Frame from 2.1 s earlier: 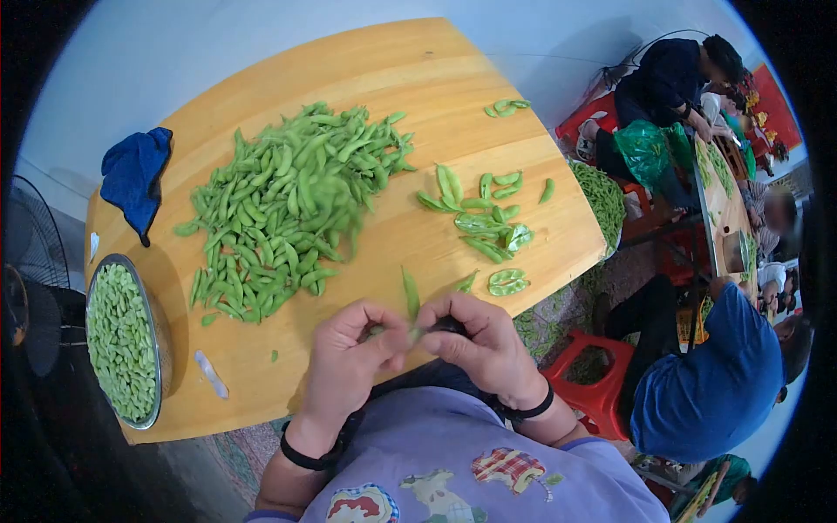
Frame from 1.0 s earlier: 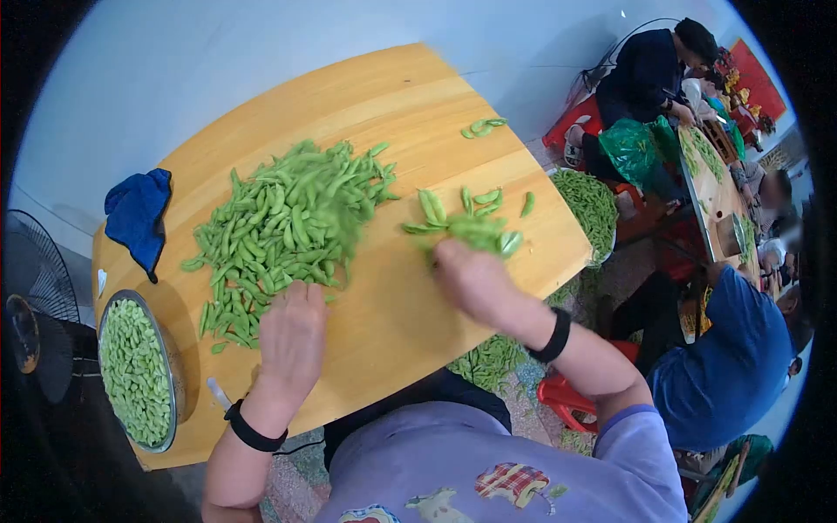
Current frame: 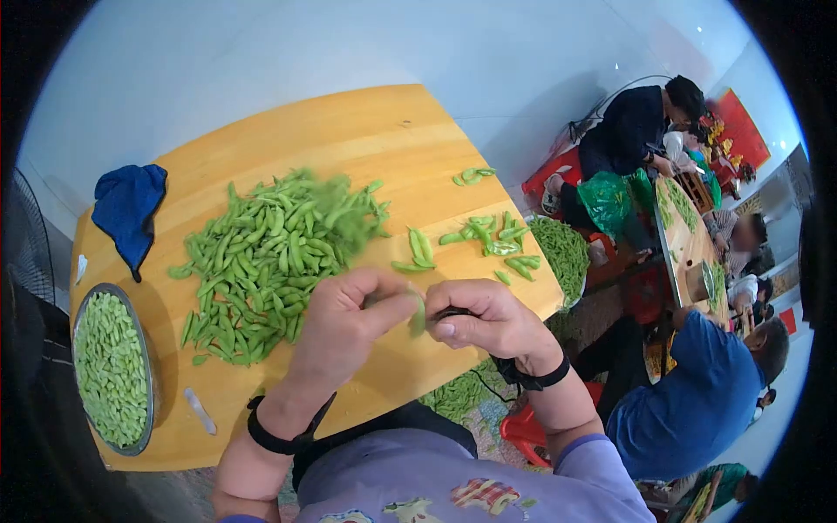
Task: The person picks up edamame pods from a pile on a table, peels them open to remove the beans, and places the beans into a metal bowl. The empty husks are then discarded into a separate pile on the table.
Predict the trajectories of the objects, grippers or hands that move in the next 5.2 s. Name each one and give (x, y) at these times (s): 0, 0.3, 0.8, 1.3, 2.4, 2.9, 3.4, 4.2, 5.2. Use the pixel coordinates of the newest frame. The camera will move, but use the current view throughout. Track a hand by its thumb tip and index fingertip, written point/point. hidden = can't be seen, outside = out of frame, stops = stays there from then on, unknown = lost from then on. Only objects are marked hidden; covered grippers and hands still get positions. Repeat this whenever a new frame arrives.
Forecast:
small black peeling tool: (452, 314) (451, 308) (458, 314) (454, 316) (421, 334) (490, 286) (456, 298) (475, 321) hidden
green edamame pod: (418, 315) (421, 311) (437, 334) (428, 327) (411, 305) (442, 263) stops
green edamame pod: hidden hidden hidden hidden hidden hidden (385, 264) (442, 316) (459, 336)
left hand: (412, 302)/(413, 298) (411, 298)/(411, 296) (421, 310)/(430, 304) (429, 310)/(421, 315) (404, 311)/(410, 305) (321, 247)/(319, 239) (376, 258)/(387, 259) (440, 309)/(438, 307) (457, 324)/(460, 315)
right hand: (440, 333)/(426, 328) (438, 328)/(429, 321) (449, 330)/(438, 325) (434, 329)/(429, 326) (418, 329)/(425, 323) (473, 287)/(490, 249) (440, 302)/(432, 292) (460, 332)/(448, 331) (473, 338)/(462, 342)

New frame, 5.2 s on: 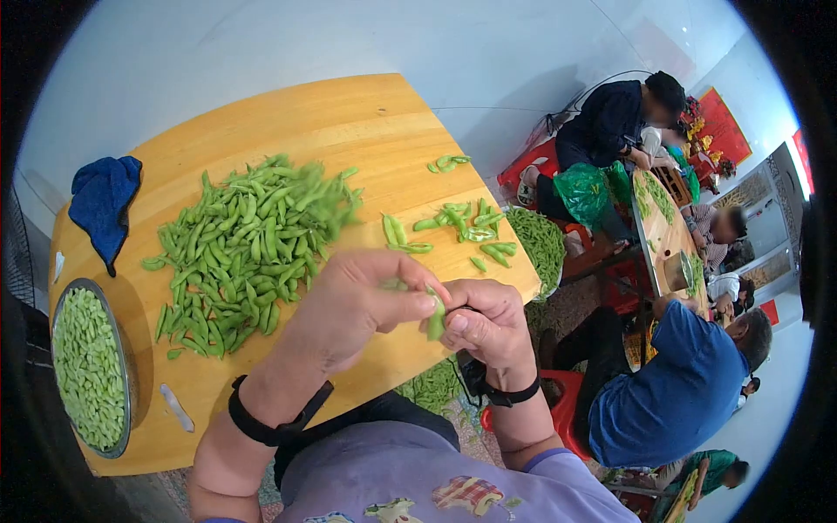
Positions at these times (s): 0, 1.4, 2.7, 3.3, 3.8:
small black peeling tool: hidden hidden (443, 313) (434, 314) (407, 334)
green edamame pod: (435, 318) (415, 306) (411, 307) (412, 296) (399, 317)
left hand: (432, 305)/(436, 296) (431, 330)/(420, 307) (411, 328)/(395, 326) (367, 303)/(376, 303) (391, 318)/(391, 326)
right hand: (450, 320)/(438, 325) (431, 314)/(428, 332) (421, 318)/(420, 318) (418, 309)/(429, 308) (403, 338)/(419, 332)

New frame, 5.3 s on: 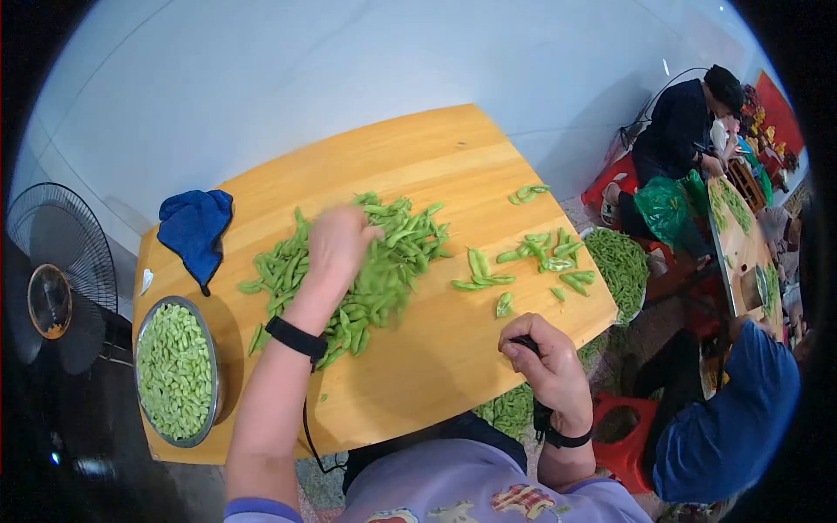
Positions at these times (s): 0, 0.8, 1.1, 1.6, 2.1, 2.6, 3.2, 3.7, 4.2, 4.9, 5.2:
small black peeling tool: (524, 344) (482, 323) (486, 333) (502, 349) (510, 350) (511, 334) (498, 363) (489, 360) (472, 378) (474, 351) (504, 329)
green edamame pod: hidden (444, 321) (455, 330) (469, 357) (482, 357) (484, 321) (463, 348) (463, 348) (446, 366) (467, 329) (495, 311)
left hand: (373, 225)/(359, 234) (443, 296)/(452, 300) (455, 312)/(459, 311) (472, 330)/(474, 335) (488, 339)/(477, 346) (453, 329)/(457, 324) (462, 362)/(463, 372) (459, 374)/(442, 364) (440, 385)/(452, 391) (368, 388)/(379, 380) (145, 359)/(147, 352)
right hand: (507, 350)/(509, 342) (467, 334)/(460, 322) (470, 345)/(465, 332) (482, 361)/(480, 355) (490, 356)/(490, 347) (491, 338)/(493, 336) (479, 369)/(477, 359) (471, 368)/(476, 362) (457, 389)/(458, 377) (455, 358)/(461, 359) (487, 326)/(491, 332)

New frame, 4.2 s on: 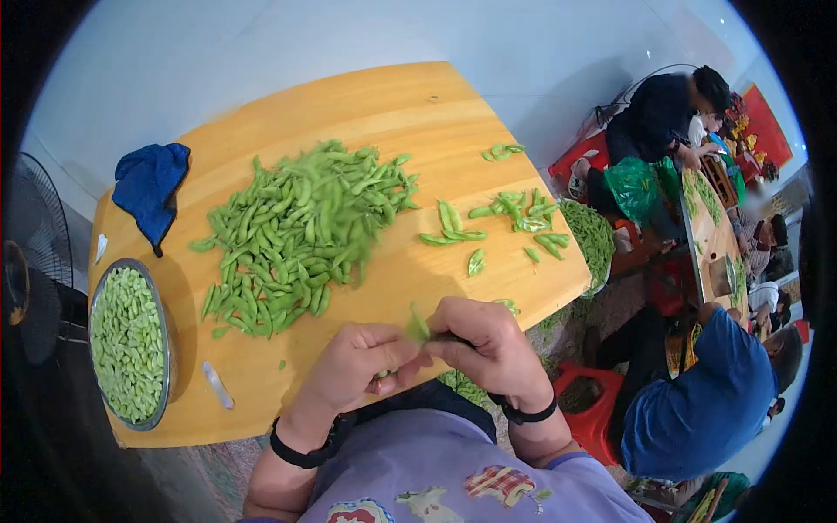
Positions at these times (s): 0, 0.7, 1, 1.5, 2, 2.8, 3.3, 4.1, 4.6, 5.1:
small black peeling tool: (451, 339) (453, 308) (484, 285) (531, 275) (501, 298) (440, 336) (427, 326) (459, 340) (469, 355) (472, 349)
green edamame pod: (418, 326) (446, 282) (473, 265) (524, 252) (532, 247) stops
green edamame pod: hidden hidden hidden hidden hidden (327, 278) (378, 307) (423, 321) (430, 336) (426, 335)
left hand: (414, 347)/(427, 355) (332, 352)/(343, 342) (93, 332)/(94, 323) (93, 326)/(85, 293) (196, 341)/(193, 323) (330, 287)/(326, 272) (374, 301)/(371, 287) (430, 331)/(421, 314) (436, 350)/(429, 346) (413, 337)/(416, 324)
right hand: (434, 351)/(435, 337) (431, 316)/(438, 317) (464, 281)/(468, 289) (515, 275)/(515, 273) (483, 299)/(486, 297) (423, 348)/(425, 334) (408, 338)/(406, 328) (437, 351)/(441, 336) (447, 359)/(447, 346) (447, 360)/(450, 331)

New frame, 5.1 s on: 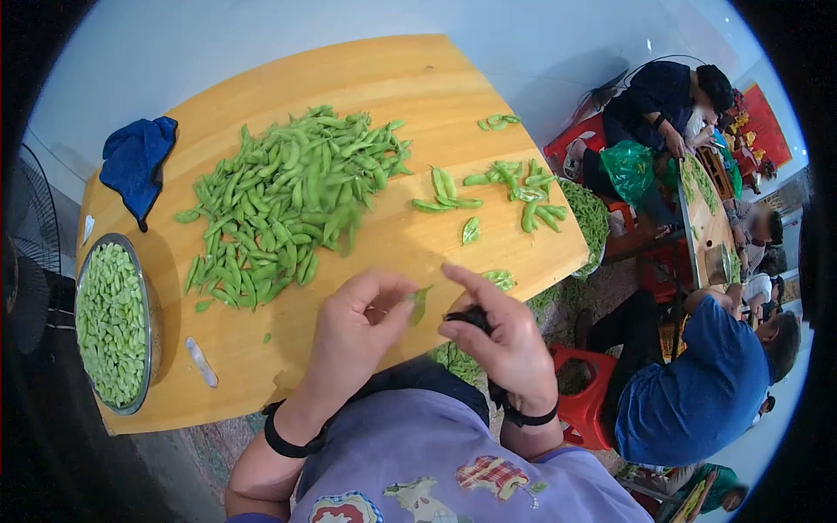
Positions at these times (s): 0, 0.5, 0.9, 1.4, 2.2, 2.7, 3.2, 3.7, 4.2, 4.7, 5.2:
small black peeling tool: (468, 318) (461, 311) (455, 311) (481, 286) (437, 295) (444, 300) (449, 311) (457, 308) (456, 301) (462, 294) (462, 304)
green edamame pod: (418, 305) (425, 319) (430, 331) (464, 239) stops
green edamame pod: hidden hidden hidden hidden (411, 285) (416, 293) (415, 315) (427, 320) (426, 301) (433, 296) (434, 297)
left hand: (404, 304)/(407, 290) (428, 328)/(434, 318) (407, 343)/(406, 331) (282, 230)/(266, 234) (404, 261)/(397, 263) (409, 269)/(408, 273) (409, 288)/(408, 291) (414, 319)/(410, 305) (414, 300)/(407, 291) (418, 315)/(412, 303) (422, 316)/(414, 314)
right hand: (441, 329)/(444, 298) (441, 325)/(437, 318) (449, 318)/(437, 310) (463, 295)/(463, 282) (418, 304)/(414, 279) (424, 310)/(426, 293) (428, 329)/(422, 314) (437, 322)/(434, 317) (437, 309)/(432, 302) (448, 302)/(441, 294) (442, 312)/(439, 304)

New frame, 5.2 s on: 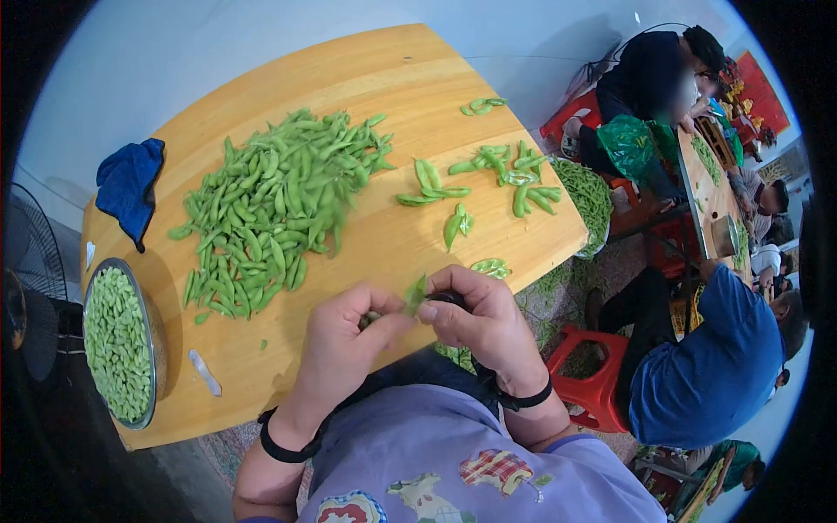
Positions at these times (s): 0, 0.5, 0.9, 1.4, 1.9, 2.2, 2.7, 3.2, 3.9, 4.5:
small black peeling tool: (446, 299) (448, 307) (444, 313) (439, 315) (413, 310) (415, 308) (416, 305) (479, 274) (455, 308) (455, 323)
green edamame pod: (416, 294) (416, 297) (412, 304) (410, 321) (381, 310) (382, 310) (382, 299) hidden hidden hidden
left hand: (405, 315)/(398, 313) (399, 319)/(393, 319) (392, 321)/(388, 324) (393, 342)/(390, 341) (373, 329)/(363, 327) (376, 328)/(377, 328) (359, 304)/(360, 300) (354, 294)/(358, 286) (399, 307)/(398, 317) (405, 330)/(397, 332)
right hand: (424, 310)/(422, 302) (424, 323)/(424, 309) (420, 331)/(422, 313) (419, 339)/(413, 322) (392, 320)/(395, 307) (393, 324)/(390, 311) (393, 320)/(390, 307) (472, 279)/(468, 252) (443, 335)/(432, 309) (439, 349)/(425, 330)

